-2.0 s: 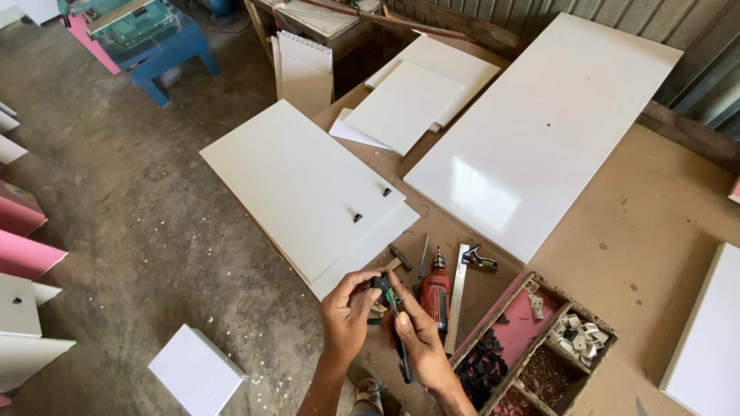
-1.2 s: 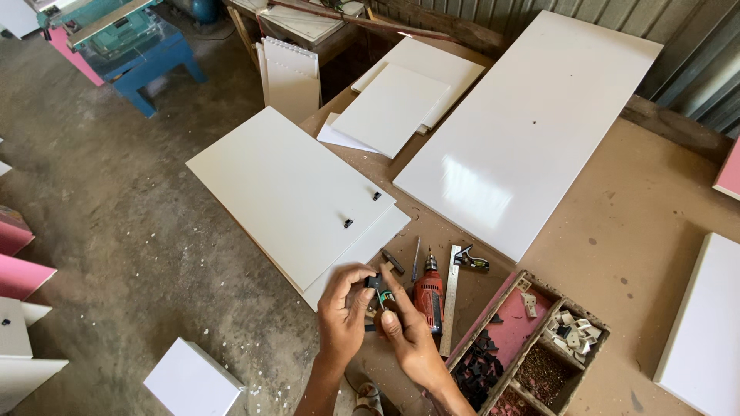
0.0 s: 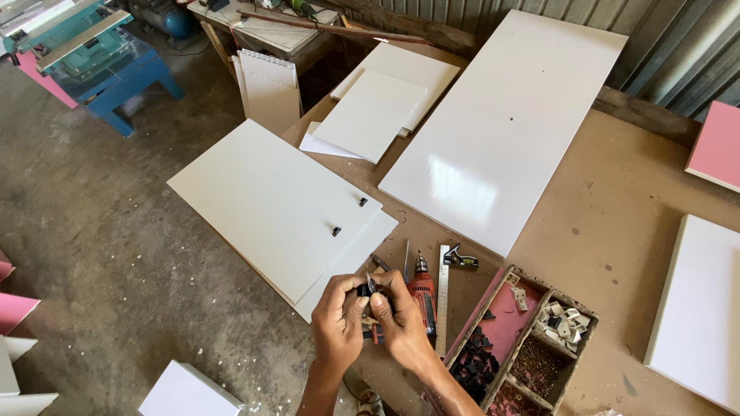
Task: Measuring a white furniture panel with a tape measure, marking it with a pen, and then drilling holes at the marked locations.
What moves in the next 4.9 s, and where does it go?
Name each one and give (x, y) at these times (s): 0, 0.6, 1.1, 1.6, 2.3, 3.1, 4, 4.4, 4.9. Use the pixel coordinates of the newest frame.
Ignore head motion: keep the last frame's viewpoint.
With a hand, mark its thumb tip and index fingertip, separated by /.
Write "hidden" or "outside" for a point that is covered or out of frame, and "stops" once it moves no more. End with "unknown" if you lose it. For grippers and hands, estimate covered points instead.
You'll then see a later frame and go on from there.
small black plastic bracket: (364, 290) (360, 283) (349, 277) (351, 281) (350, 284) (342, 287) stops
black and silver utility knife: (372, 287) (394, 331) (387, 336) (387, 341) (383, 341) (356, 307) stops
left hand: (361, 300)/(365, 288) (360, 295)/(360, 282) (344, 290)/(344, 289) (356, 296)/(355, 277) (356, 295)/(351, 283) (346, 298)/(343, 288) stops
right hand: (374, 301)/(367, 296) (396, 282)/(374, 269) (386, 295)/(359, 288) (383, 303)/(357, 287) (372, 311)/(354, 275) (361, 320)/(353, 280) (352, 319)/(347, 278) (356, 320)/(349, 281) (353, 319)/(344, 284)

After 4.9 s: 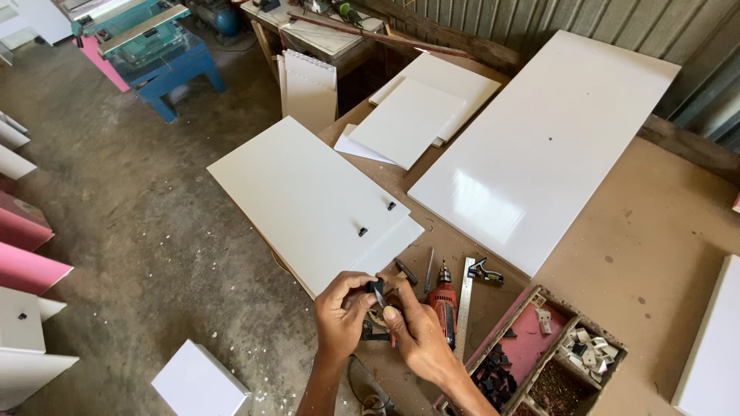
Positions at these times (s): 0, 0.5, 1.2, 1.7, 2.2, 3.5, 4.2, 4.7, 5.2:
small black plastic bracket: (375, 287) (367, 295) (379, 350) (295, 334) (307, 276) (316, 275) hidden hidden hidden
black and silver utility knife: (382, 303) (377, 291) (450, 345) (480, 307) stops
red and black electric drill: (444, 305) (444, 305) (444, 305) (444, 305) (444, 305) (364, 286) (307, 268) (300, 268) (297, 267)
left hand: (375, 295)/(376, 287) (372, 303)/(372, 295) (382, 357)/(385, 350) (296, 339)/(298, 334) (313, 280)/(310, 275) (320, 279)/(324, 279) stops
right hand: (386, 314)/(377, 280) (381, 306)/(372, 303) (448, 280)/(438, 299) (488, 294)/(512, 291) (427, 338)/(421, 352) (353, 328)/(376, 302) (305, 296)/(317, 263) (296, 299)/(312, 265) (298, 295)/(309, 263)

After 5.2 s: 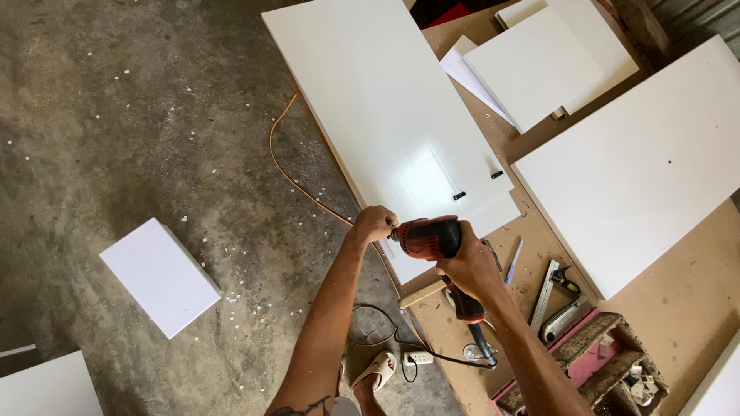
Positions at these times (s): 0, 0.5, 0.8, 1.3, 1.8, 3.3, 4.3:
red and black electric drill: (429, 237) (422, 233) (427, 232) (426, 228) (424, 227) (415, 220) (408, 220)
right hand: (436, 281)/(446, 238) (435, 274)/(432, 231) (445, 276)/(440, 230) (445, 272)/(440, 227) (443, 273)/(438, 228) (425, 250)/(425, 222) (413, 253)/(422, 222)

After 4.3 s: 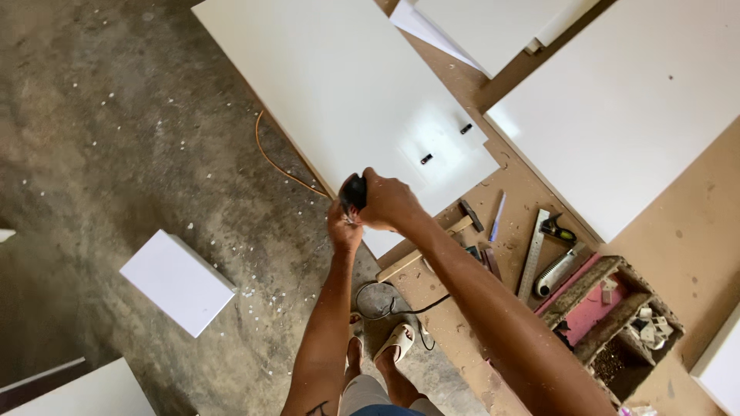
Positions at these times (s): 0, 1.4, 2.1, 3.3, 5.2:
left hand: (361, 205)/(360, 208) (359, 208)/(357, 213) (360, 210)/(354, 209) (364, 211)/(363, 206) (629, 317)/(625, 312)
right hand: (356, 227)/(365, 194) (366, 227)/(365, 193) (385, 216)/(362, 178) unknown

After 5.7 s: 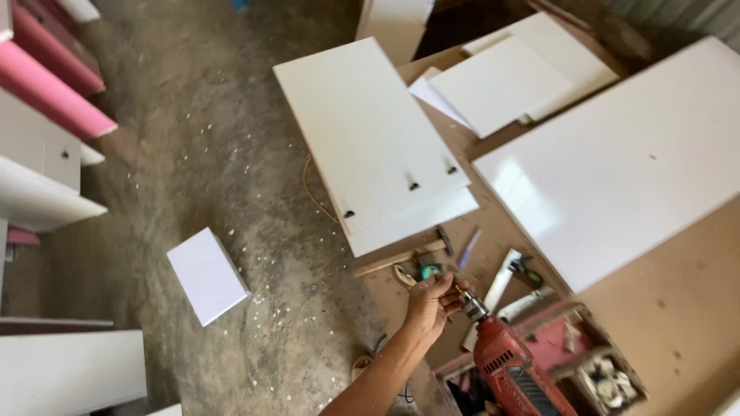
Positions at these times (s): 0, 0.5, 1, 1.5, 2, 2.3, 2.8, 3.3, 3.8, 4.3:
red and black electric drill: hidden (444, 313) (374, 198) (363, 192) (349, 191) stops
small brass screw: (457, 287) (382, 246) (334, 197) hidden hidden hidden hidden hidden hidden hidden
left hand: (451, 278)/(451, 282) (378, 247)/(382, 249) (355, 219)/(351, 215) stops

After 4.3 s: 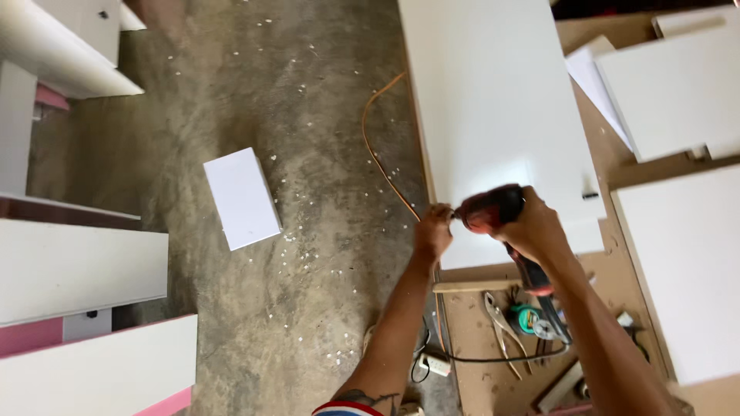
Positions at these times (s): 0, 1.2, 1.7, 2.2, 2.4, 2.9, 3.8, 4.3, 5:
blue pen: (576, 291) (576, 291) (576, 291) (576, 291) (576, 291) (626, 299) (478, 227) stops
left hand: (452, 221)/(457, 215) (388, 294)/(386, 294) (391, 366)/(388, 356) (446, 311)/(433, 314) (445, 313)/(429, 316) (446, 316)/(431, 317) (453, 318)/(436, 316) (455, 317)/(432, 312) (453, 318)/(437, 317)

